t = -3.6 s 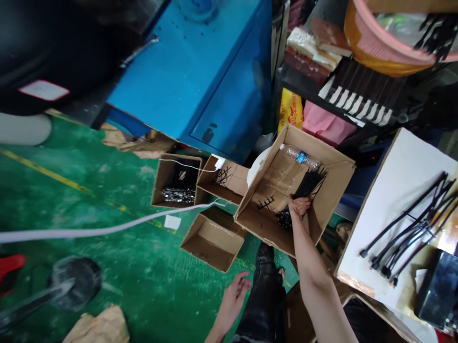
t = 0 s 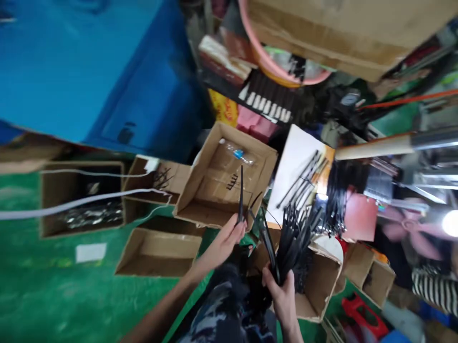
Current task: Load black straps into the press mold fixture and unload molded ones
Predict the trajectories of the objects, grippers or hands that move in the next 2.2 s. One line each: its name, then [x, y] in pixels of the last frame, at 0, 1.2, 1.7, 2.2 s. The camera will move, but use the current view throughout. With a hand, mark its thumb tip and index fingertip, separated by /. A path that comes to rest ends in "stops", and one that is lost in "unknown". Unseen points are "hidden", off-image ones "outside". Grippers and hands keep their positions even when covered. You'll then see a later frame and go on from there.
bundle of black straps: [288, 248] [344, 191] [338, 205] [338, 205]
right hand: [265, 273]/[270, 267] [341, 190]/[349, 194] [313, 242]/[314, 237] [265, 261]/[264, 260]

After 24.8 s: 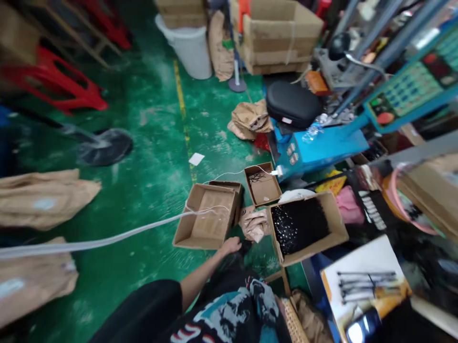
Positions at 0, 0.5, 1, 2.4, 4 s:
black smartphone: [364, 326] [364, 326] [364, 326] [365, 310] outside

